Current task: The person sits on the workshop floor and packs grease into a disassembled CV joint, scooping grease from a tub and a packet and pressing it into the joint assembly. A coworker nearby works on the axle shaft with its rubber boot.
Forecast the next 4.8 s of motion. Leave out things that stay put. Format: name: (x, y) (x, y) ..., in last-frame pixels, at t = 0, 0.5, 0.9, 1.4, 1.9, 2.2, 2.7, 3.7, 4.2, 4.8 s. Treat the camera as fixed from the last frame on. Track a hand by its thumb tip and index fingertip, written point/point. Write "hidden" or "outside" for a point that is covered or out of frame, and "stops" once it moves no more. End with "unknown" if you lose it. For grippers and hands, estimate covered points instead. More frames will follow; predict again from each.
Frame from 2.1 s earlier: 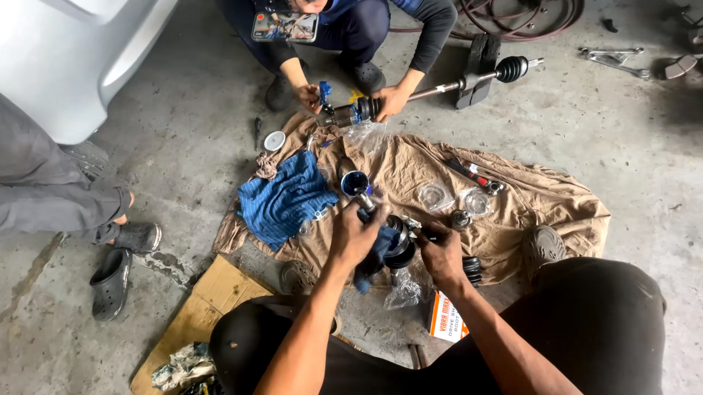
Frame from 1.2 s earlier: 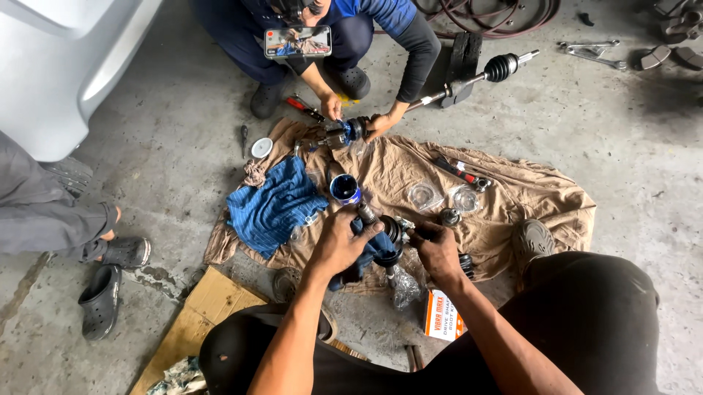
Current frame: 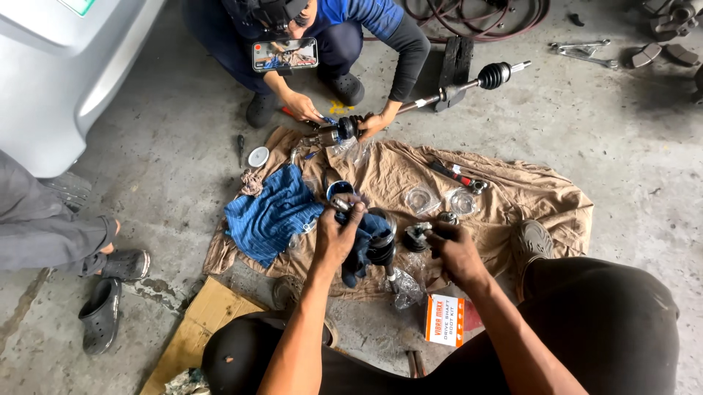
drive shaft with CV joint: (368, 227) (365, 233) (362, 233) (363, 226) (364, 229) (359, 230) (366, 234) (371, 230) (382, 227) (368, 228)
dark blue rag: (362, 244) (358, 247) (365, 245) (360, 247) (353, 249) (348, 248) (354, 256) (359, 252) (369, 249) (362, 245)
small white wiping rag: (418, 233) (404, 233) (394, 234) (410, 232) (429, 229) (412, 229) (400, 237) (413, 238) hidden hidden
left hand: (361, 206)/(361, 203) (360, 203)/(357, 213) (354, 201)/(353, 215) (358, 207)/(350, 211) (365, 212)/(351, 227) (362, 205)/(357, 208) (368, 220)/(365, 218) (374, 222)/(365, 222) (380, 216)/(365, 226) (370, 212)/(354, 219)
right hand: (429, 236)/(426, 227) (407, 231)/(407, 231) (397, 239)/(397, 230) (409, 246)/(406, 235) (443, 233)/(432, 221) (418, 230)/(419, 227) (403, 237)/(403, 234) (421, 241)/(419, 231) (399, 257)/(398, 247) (405, 250)/(406, 236)

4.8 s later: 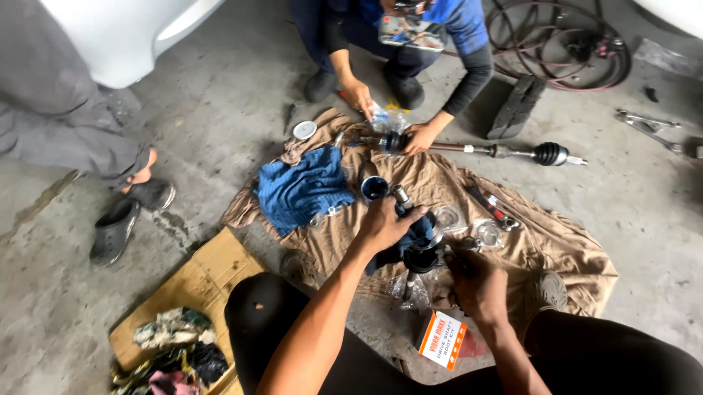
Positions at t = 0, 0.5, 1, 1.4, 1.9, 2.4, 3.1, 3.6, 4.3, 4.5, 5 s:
drive shaft with CV joint: (415, 226) (418, 231) (421, 232) (418, 237) (412, 238) (436, 250) (438, 251) (420, 245) (426, 246) (428, 243) (427, 237)
dark blue rag: (404, 240) (407, 244) (415, 247) (416, 252) (413, 257) (436, 272) (433, 273) (409, 255) (427, 267) (436, 261) (425, 248)
small white wiping rag: hidden (450, 251) (471, 248) (449, 252) (442, 253) (471, 267) (468, 288) (466, 264) (461, 256) (463, 261) (531, 264)
black rubber CV boot: (422, 259) (415, 270) (429, 265) (427, 271) (425, 274) (444, 288) (441, 289) (431, 273) (439, 277) (439, 272) (438, 261)
left hand: (425, 211)/(402, 214) (438, 223)/(436, 213) (433, 204)/(428, 205) (431, 209)/(423, 213) (420, 212)/(414, 215) (450, 229)/(447, 227) (455, 230)/(449, 235) (424, 213)/(424, 210) (432, 212)/(427, 223) (430, 211)/(430, 217) (421, 198)/(421, 204)
right hand: (449, 258)/(452, 245) (460, 254)/(456, 251) (473, 258)/(472, 238) (452, 260)/(455, 244) (442, 258)/(452, 249) (468, 272)/(470, 256) (473, 288)/(472, 276) (461, 270)/(462, 259) (458, 260)/(463, 250) (459, 263)/(463, 256) (521, 273)/(528, 268)

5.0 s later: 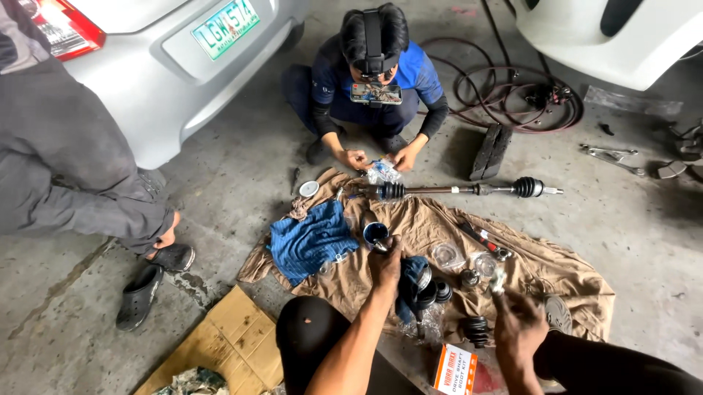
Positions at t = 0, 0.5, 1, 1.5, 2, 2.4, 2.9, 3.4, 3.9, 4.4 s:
drive shaft with CV joint: (411, 272) (411, 271) (410, 277) (410, 274) (424, 266) (430, 259) (411, 274) (416, 273) (419, 274) (420, 276)
dark blue rag: (411, 283) (406, 284) (403, 287) (401, 282) (417, 265) (427, 281) (405, 272) (413, 272) stops
small white wiping rag: (498, 281) (582, 258) (516, 266) (520, 281) (497, 294) stops
left hand: (401, 237)/(403, 243) (398, 235)/(399, 238) (399, 241)/(398, 237) (400, 238)/(400, 233) (418, 226)/(418, 235) (448, 247)/(443, 249) (408, 227)/(403, 238) (406, 226)/(401, 235) (407, 229)/(406, 234) (407, 228)/(403, 241)
right hand: (498, 296)/(504, 292) (580, 269)/(580, 270) (520, 281)/(526, 280) (520, 288)/(527, 288) (461, 318)/(463, 299) (434, 344)/(436, 328) (432, 300)/(427, 299) (421, 300)/(423, 299) (425, 299)/(423, 300) (440, 300)/(434, 299)

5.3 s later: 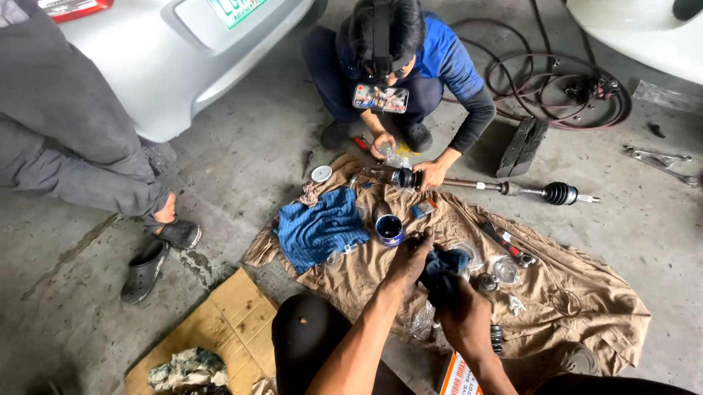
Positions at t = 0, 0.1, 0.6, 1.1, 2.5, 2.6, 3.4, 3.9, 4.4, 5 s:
drive shaft with CV joint: (428, 258) (422, 253) (413, 276) (424, 282) (424, 291) (424, 293) (423, 288) (421, 290) (429, 302) (430, 314)
dark blue rag: (445, 272) (445, 281) (548, 305) (514, 359) (521, 377) stops
black rubber CV boot: hidden hidden (422, 300) (428, 306) (425, 316) (427, 316) (423, 312) (425, 312) (426, 327) (428, 339)
left hand: (428, 230)/(437, 243) (429, 231)/(441, 238) (406, 228)/(412, 253) (419, 225)/(421, 230) (432, 236)/(434, 235) (432, 236)/(431, 237) (427, 232)/(434, 234) (421, 234)/(429, 237) (435, 248)/(443, 246) (445, 262)/(453, 263)
right hand: (440, 299)/(444, 275) (450, 294)/(453, 288) (551, 296)/(556, 295) (502, 356)/(531, 354) (406, 326)/(430, 291) (406, 324)/(429, 290) (405, 323)/(424, 289) (405, 322)/(421, 294) (408, 341)/(444, 305) (407, 341)/(431, 314)

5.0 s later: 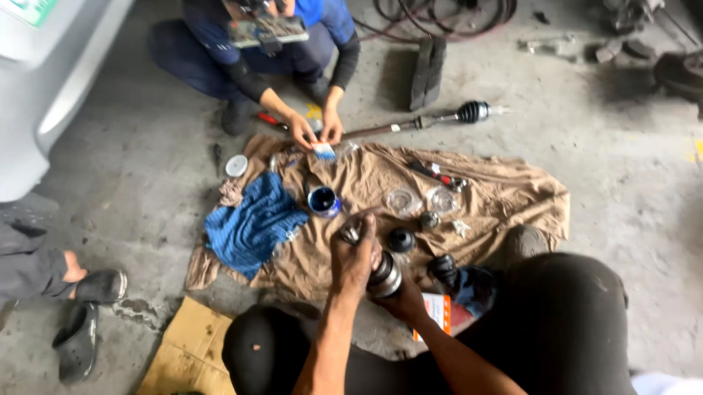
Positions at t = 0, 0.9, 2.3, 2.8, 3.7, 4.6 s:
drive shaft with CV joint: (380, 272) (320, 258) (312, 240) (355, 239) (373, 202) (298, 263)
black rubber CV boot: (390, 291) (374, 277) (319, 187) (430, 155) (660, 190) (482, 253)
left hand: (371, 222)/(381, 218) (234, 201)/(261, 187) (328, 245)/(297, 190) (419, 203)/(403, 165) (380, 207)/(380, 201) (323, 231)/(327, 219)
right hand: (371, 302)/(386, 266) (378, 256)/(364, 262) (301, 198)/(324, 158) (454, 199)/(403, 138) (563, 274)/(567, 179) (408, 248)/(415, 229)

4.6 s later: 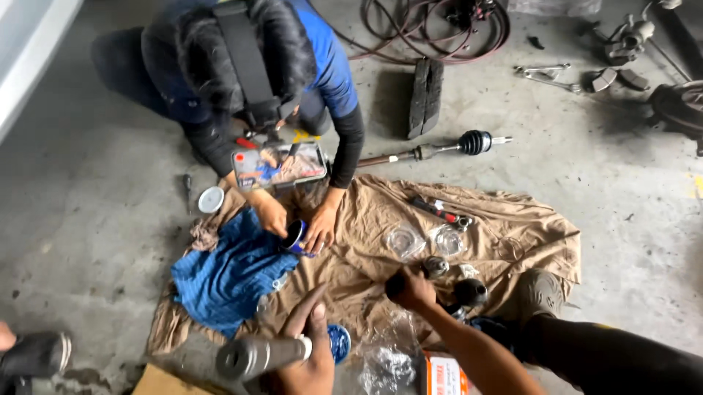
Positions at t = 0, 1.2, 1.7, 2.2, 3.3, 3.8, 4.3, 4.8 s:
drive shaft with CV joint: (288, 351) (419, 338) (423, 378) (439, 385) outside (540, 274) (457, 377) (372, 317)
black rubber CV boot: (399, 286) hidden outside outside outside (442, 317) (421, 378) outside
left hand: (319, 307)/(322, 289) (441, 332)/(443, 310) (453, 365)/(455, 382) outside/(474, 381) outside/(435, 291) (371, 309)/(419, 312) (282, 284)/(310, 290) (265, 322)/(308, 305)
right hand: (393, 294)/(399, 272) outside outside outside unknown

